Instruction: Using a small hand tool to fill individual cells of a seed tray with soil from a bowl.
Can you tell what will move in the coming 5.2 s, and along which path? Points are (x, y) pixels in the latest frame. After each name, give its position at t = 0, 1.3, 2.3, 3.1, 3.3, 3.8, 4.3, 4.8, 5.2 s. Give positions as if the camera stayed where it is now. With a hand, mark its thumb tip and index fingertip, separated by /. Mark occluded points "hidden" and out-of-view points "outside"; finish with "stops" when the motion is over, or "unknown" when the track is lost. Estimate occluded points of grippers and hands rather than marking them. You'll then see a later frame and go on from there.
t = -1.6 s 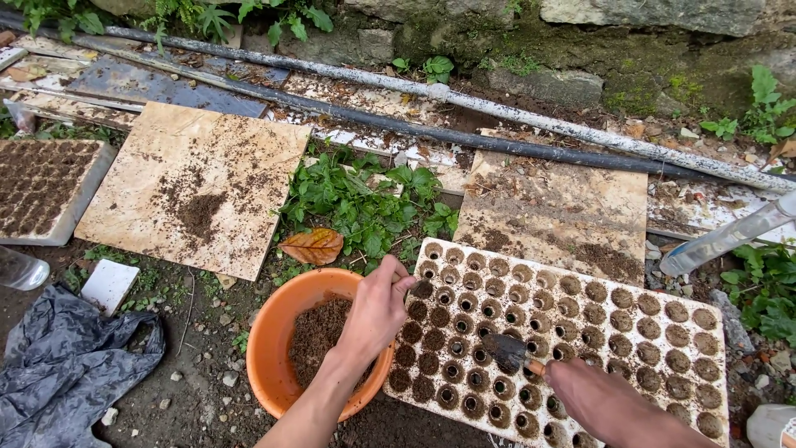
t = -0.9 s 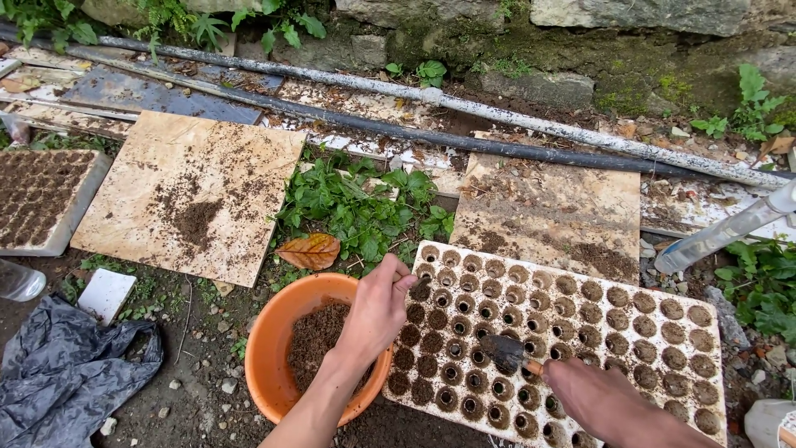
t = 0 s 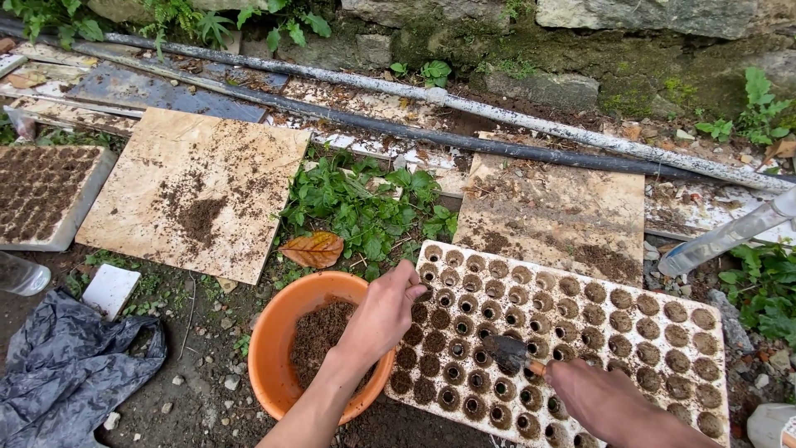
narrow mini spade with wooden handle: (417, 291) (412, 289) (295, 349) (307, 354) (309, 354) (313, 351) (314, 352) (316, 350) (312, 344)
wide mini trowel with wooden handle: (522, 358) (519, 361) (515, 364) stops
left hand: (408, 289)/(408, 295) (397, 288)/(403, 287) (288, 342)/(288, 345) (285, 342)/(286, 346) (282, 343)/(284, 346) (290, 340)/(291, 340) (285, 342)/(288, 345) (286, 340)/(289, 343) (278, 334)/(281, 337)
right hand: (556, 387)/(566, 399) (558, 395)/(564, 399) (559, 410)/(553, 396) (560, 421)/(544, 394) (558, 422)/(546, 399) (546, 411)/(548, 406) (547, 413)/(540, 399) (543, 415)/(545, 411) (542, 388)/(545, 412)

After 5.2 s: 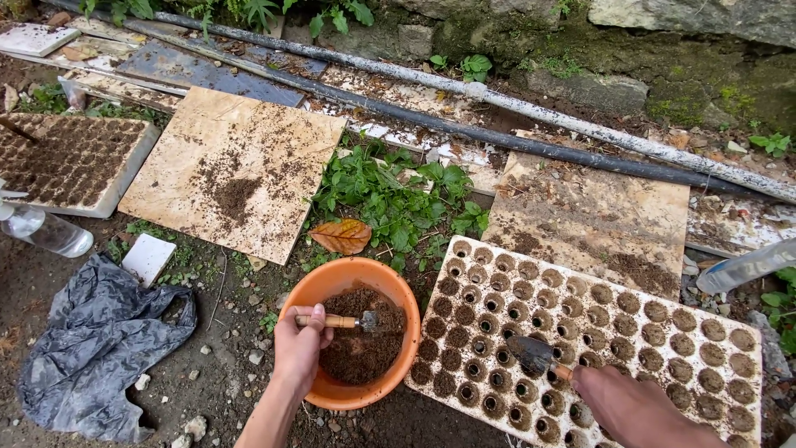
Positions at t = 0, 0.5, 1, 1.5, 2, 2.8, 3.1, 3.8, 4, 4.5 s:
narrow mini spade with wooden handle: (351, 322) (346, 304) (444, 269) (474, 281) (480, 281) (485, 281) (462, 275) (406, 260) (332, 273) (336, 325)
left hand: (319, 310)/(323, 313) (310, 292)/(315, 296) (420, 253)/(422, 254) (466, 272)/(462, 273) (474, 274)/(470, 277) (466, 288)/(481, 286) (465, 288)/(482, 292) (412, 267)/(411, 268) (327, 274)/(321, 280) (327, 321)/(326, 322)
right hand: (581, 387)/(582, 412) (593, 394)/(601, 405) (595, 388)/(607, 410) (596, 389)/(606, 402) (596, 391)/(605, 402) (597, 396)/(600, 404) (596, 398)/(604, 407) (601, 400)/(599, 400) (593, 400)/(582, 396) (607, 404)/(600, 404)

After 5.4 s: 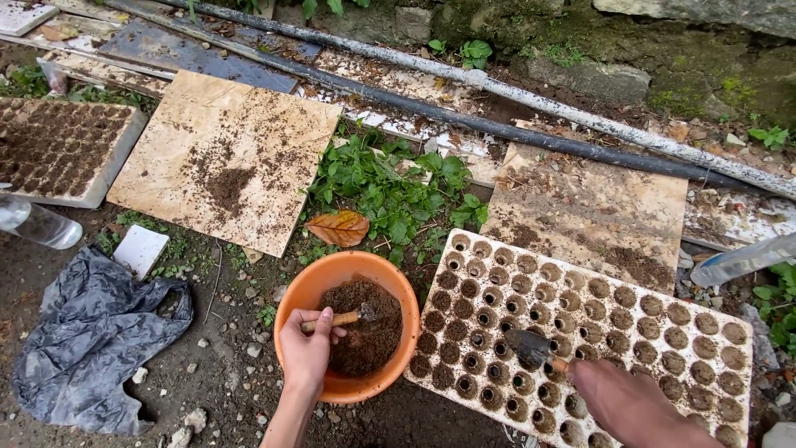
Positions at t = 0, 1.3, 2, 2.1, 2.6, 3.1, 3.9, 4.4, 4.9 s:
narrow mini spade with wooden handle: (353, 317) (453, 281) (471, 279) (473, 279) (486, 277) stops
left hand: (327, 317)/(329, 319) (438, 279)/(438, 280) (461, 294)/(473, 303) (465, 290)/(476, 295) (461, 289)/(482, 285) (460, 284)/(480, 280) (459, 289)/(479, 280) (465, 283)/(483, 277) (468, 285)/(480, 283)
right hand: (589, 392)/(591, 398) (595, 390)/(599, 396) (606, 390)/(602, 391) (605, 389)/(602, 391) (603, 388)/(601, 392) (602, 387)/(598, 391) (599, 386)/(599, 394) (599, 387)/(598, 392) (606, 391)/(603, 395)

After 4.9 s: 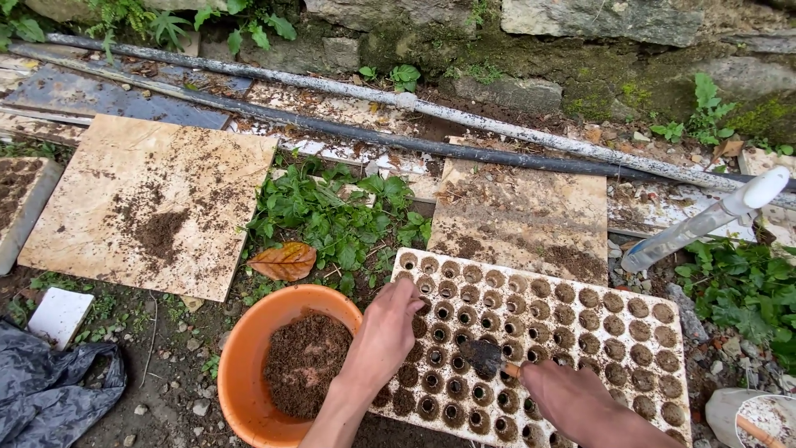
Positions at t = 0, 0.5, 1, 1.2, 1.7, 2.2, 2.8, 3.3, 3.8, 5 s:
narrow mini spade with wooden handle: (420, 301) (420, 302) (403, 301) (404, 331) (406, 332) (407, 339) (395, 328) (387, 322) (298, 321) (287, 368)
left hand: (401, 309)/(411, 307) (393, 315)/(410, 306) (390, 314)/(394, 312) (394, 339)/(398, 339) (394, 351)/(396, 349) (401, 362)/(400, 362) (385, 349)/(386, 347) (379, 340)/(380, 332) (294, 325)/(290, 324) (274, 365)/(270, 366)
right hand: (546, 394)/(543, 399) (543, 393)/(543, 397) (541, 393)/(542, 399) (540, 391)/(541, 399) (542, 392)/(542, 398) (544, 394)/(542, 398) (542, 392)/(543, 397) (541, 394)/(542, 401) (545, 411)/(531, 400) (528, 410)/(524, 405)

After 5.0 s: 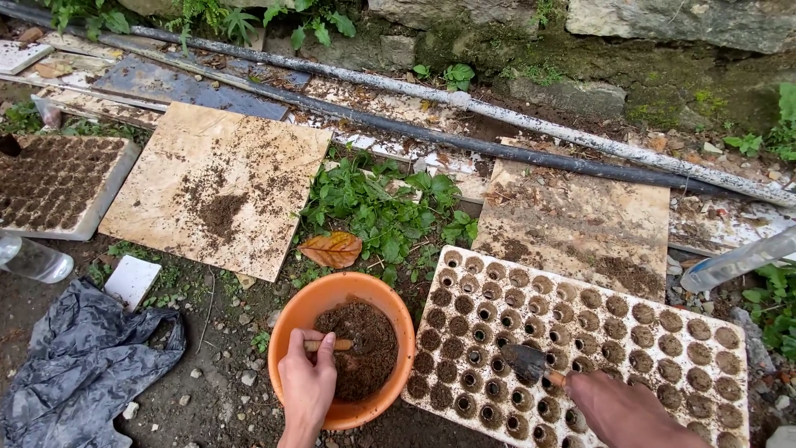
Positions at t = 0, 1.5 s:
narrow mini spade with wooden handle: (341, 345) (379, 302)
left hand: (329, 340)/(326, 341) (347, 295)/(349, 297)

